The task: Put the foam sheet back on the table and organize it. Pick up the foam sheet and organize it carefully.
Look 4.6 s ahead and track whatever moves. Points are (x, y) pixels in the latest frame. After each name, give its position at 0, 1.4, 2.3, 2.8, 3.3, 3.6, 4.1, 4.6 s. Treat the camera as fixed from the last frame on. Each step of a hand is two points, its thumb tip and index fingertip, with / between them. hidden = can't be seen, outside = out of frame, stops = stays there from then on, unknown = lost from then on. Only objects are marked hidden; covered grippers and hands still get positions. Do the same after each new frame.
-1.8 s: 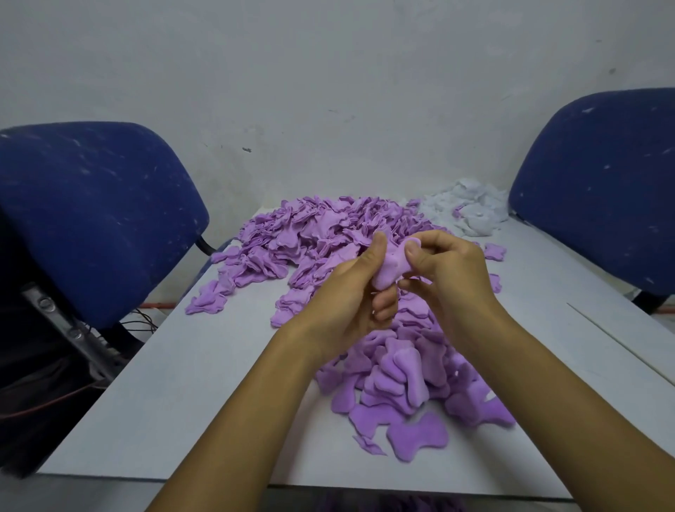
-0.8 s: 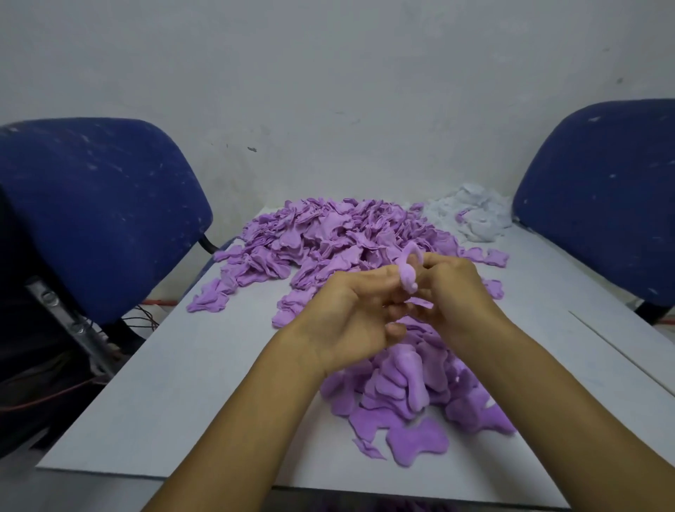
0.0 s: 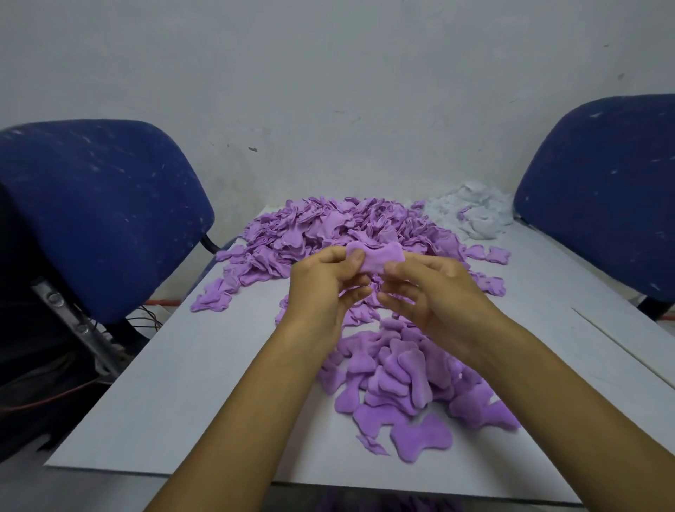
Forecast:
purple bone-shaped foam piece: hidden hidden hidden (352, 283) (383, 260) (377, 256) (379, 263) (383, 252)
left hand: (362, 255)/(369, 258) (364, 255)/(371, 261) (347, 319)/(345, 302) (332, 286)/(342, 287) (373, 269)/(380, 247) (381, 264)/(381, 264) (368, 254)/(369, 254) (377, 251)/(376, 256)
right hand: (380, 267)/(377, 271) (401, 260)/(400, 254) (365, 299)/(348, 294) (366, 282)/(361, 272) (397, 263)/(400, 248) (391, 252)/(381, 257) (385, 247)/(373, 267) (391, 266)/(390, 267)

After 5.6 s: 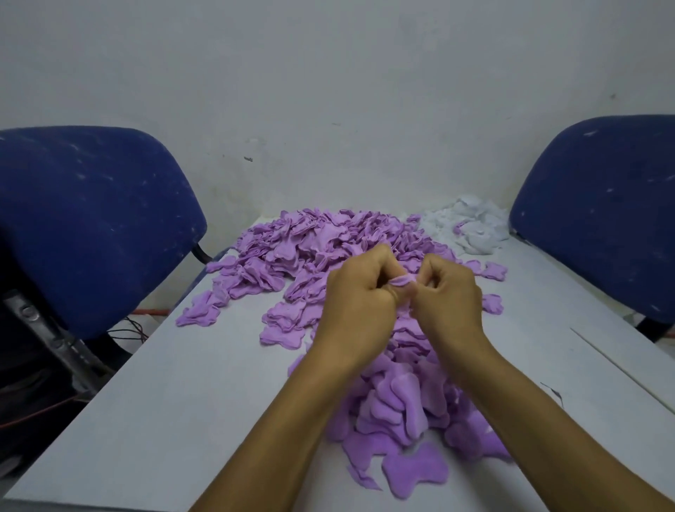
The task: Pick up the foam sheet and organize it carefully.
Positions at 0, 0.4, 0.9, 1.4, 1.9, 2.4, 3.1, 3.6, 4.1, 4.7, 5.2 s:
purple bone-shaped foam piece: (402, 281) (394, 292) (374, 294) (402, 270) (386, 283) (408, 284) (379, 272) (363, 282) (379, 302) (390, 274) (399, 285)
left hand: (410, 285)/(402, 293) (389, 282)/(390, 276) (365, 282)/(359, 284) (385, 271)/(381, 275) (377, 271)/(375, 275) (412, 285)/(416, 293) (379, 270)/(371, 255) (364, 291)/(362, 286) (381, 281)/(378, 284) (385, 273)/(377, 265) (404, 308)/(412, 301)
right hand: (417, 290)/(422, 293) (383, 282)/(398, 297) (363, 311)/(363, 271) (385, 280)/(379, 281) (391, 288)/(395, 299) (415, 291)/(426, 295) (383, 282)/(380, 273) (362, 290)/(367, 309) (379, 288)/(370, 315) (383, 282)/(380, 275) (403, 272)/(398, 276)

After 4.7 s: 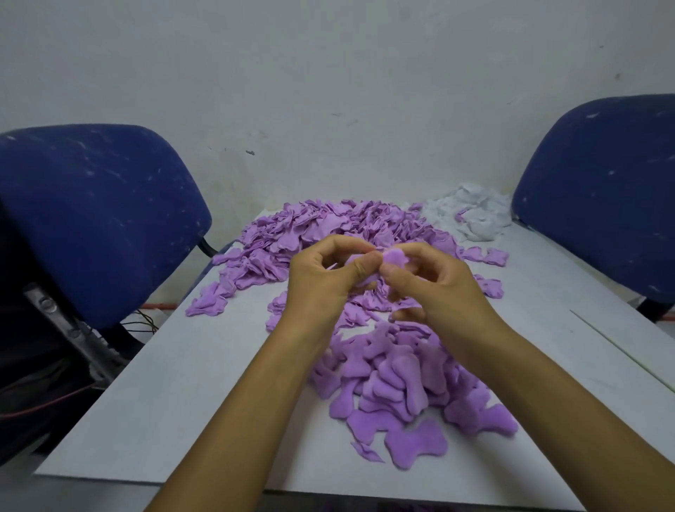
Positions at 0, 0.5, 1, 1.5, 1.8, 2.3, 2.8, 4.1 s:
purple bone-shaped foam piece: (388, 259) (398, 269) (388, 264) (411, 258) (408, 271) (387, 253) (380, 262) hidden
left hand: (384, 258)/(376, 250) (402, 290)/(409, 282) (395, 278)/(391, 284) (420, 275)/(410, 291) (426, 265)/(409, 302) (368, 254)/(374, 249) (360, 242)/(367, 249) (330, 328)/(335, 319)
right hand: (382, 266)/(379, 260) (401, 257)/(396, 261) (385, 254)/(375, 260) (410, 242)/(406, 248) (409, 243)/(409, 250) (396, 256)/(395, 247) (391, 262)/(385, 260) (341, 318)/(329, 313)

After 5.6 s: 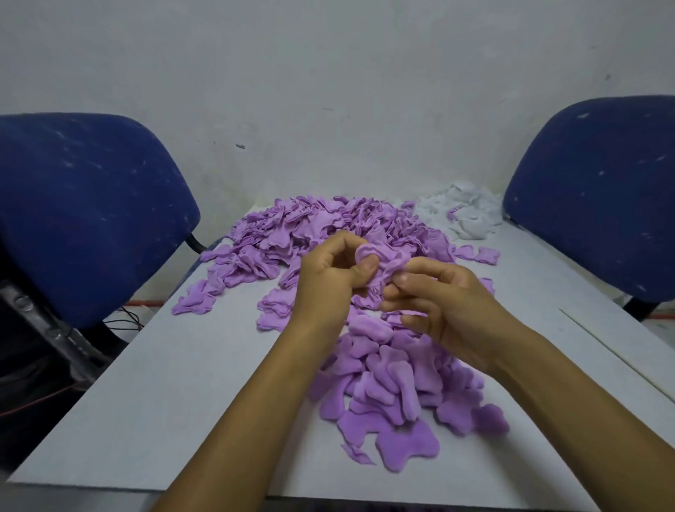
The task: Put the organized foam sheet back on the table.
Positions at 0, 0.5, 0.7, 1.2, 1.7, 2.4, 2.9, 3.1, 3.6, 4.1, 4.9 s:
purple bone-shaped foam piece: (383, 262) (380, 263) (392, 275) (376, 298) (358, 316) (348, 263) (379, 259) (368, 262) (368, 272) (374, 265) (363, 267)
left hand: (374, 260)/(378, 259) (377, 273)/(378, 276) (400, 283)/(398, 288) (365, 269)/(365, 273) (336, 258)/(334, 270) (328, 279)/(334, 270) (372, 264)/(368, 273) (355, 259)/(351, 264) (364, 272)/(365, 272) (380, 266)/(375, 274) (355, 253)/(347, 262)
right hand: (397, 278)/(392, 276) (385, 284)/(402, 292) (402, 280)/(408, 287) (356, 319)/(368, 303) (346, 310)/(354, 293) (358, 304)/(351, 248) (364, 271)/(371, 272) (359, 278)/(356, 282) (375, 273)/(376, 281) (387, 275)/(393, 286) (357, 268)/(354, 267)

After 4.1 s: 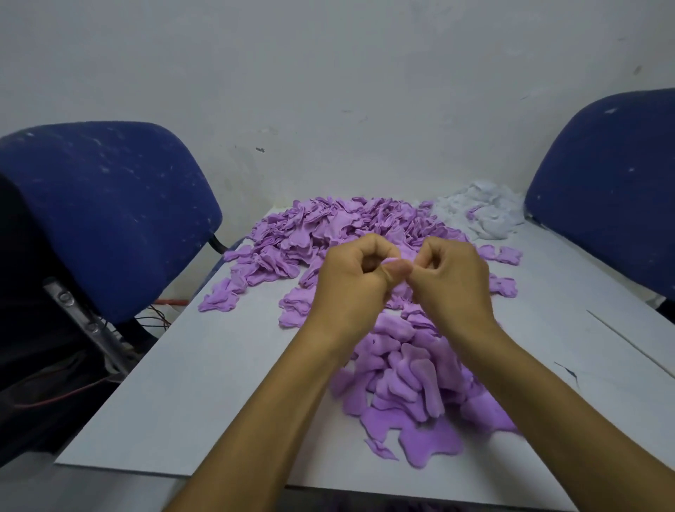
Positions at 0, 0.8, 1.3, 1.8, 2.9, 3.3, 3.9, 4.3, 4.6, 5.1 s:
purple bone-shaped foam piece: (397, 263) (386, 265) (390, 258) (390, 255) (385, 242) (402, 233) (401, 260) (408, 252) (408, 255) (401, 260)
left hand: (403, 264)/(399, 272) (377, 252)/(370, 261) (388, 260)/(382, 250) (382, 261)/(381, 249) (396, 245)/(395, 237) (393, 247)/(396, 234) (402, 242)/(407, 242) (404, 235)/(396, 240) (408, 259)/(402, 253) (408, 266)/(403, 265)
right hand: (409, 273)/(415, 284) (380, 266)/(376, 265) (390, 273)/(378, 266) (386, 260)/(372, 253) (393, 241)/(397, 260) (425, 225)/(442, 254) (419, 236)/(397, 245) (420, 219)/(423, 261) (414, 237)/(386, 255) (416, 257)/(418, 238)

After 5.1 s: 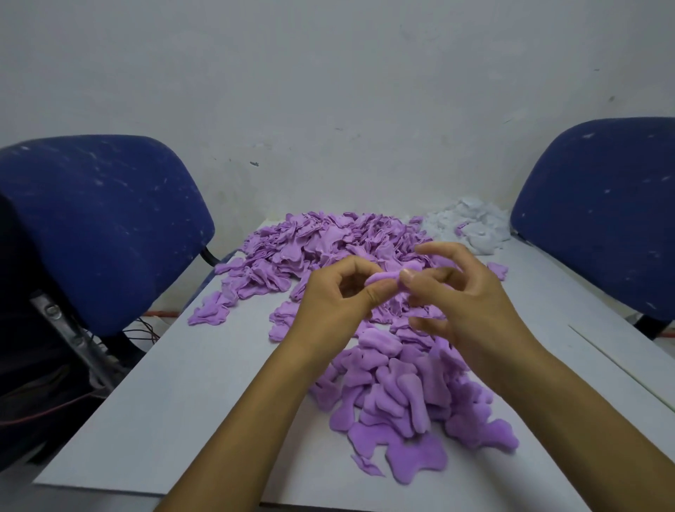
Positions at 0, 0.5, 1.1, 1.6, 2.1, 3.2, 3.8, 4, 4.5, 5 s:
purple bone-shaped foam piece: (388, 278) (398, 286) (399, 292) (412, 293) (410, 290) (406, 300) hidden hidden hidden hidden
purple bone-shaped foam piece: hidden hidden hidden hidden hidden hidden hidden hidden (373, 285) (390, 302)
left hand: (394, 283)/(389, 282) (393, 300)/(401, 301) (396, 295)/(397, 293) (409, 289)/(418, 308) (414, 300)/(433, 286) (386, 294)/(395, 289) (351, 295)/(342, 273) (345, 286)/(341, 286) (366, 286)/(363, 277) (381, 284)/(381, 286)
right hand: (402, 275)/(404, 256) (398, 288)/(401, 273) (401, 285)/(411, 275) (408, 274)/(417, 269) (408, 277)/(413, 273) (414, 278)/(414, 273) (381, 300)/(369, 298) (382, 292)/(370, 293) (384, 284)/(383, 286) (397, 306)/(389, 305)

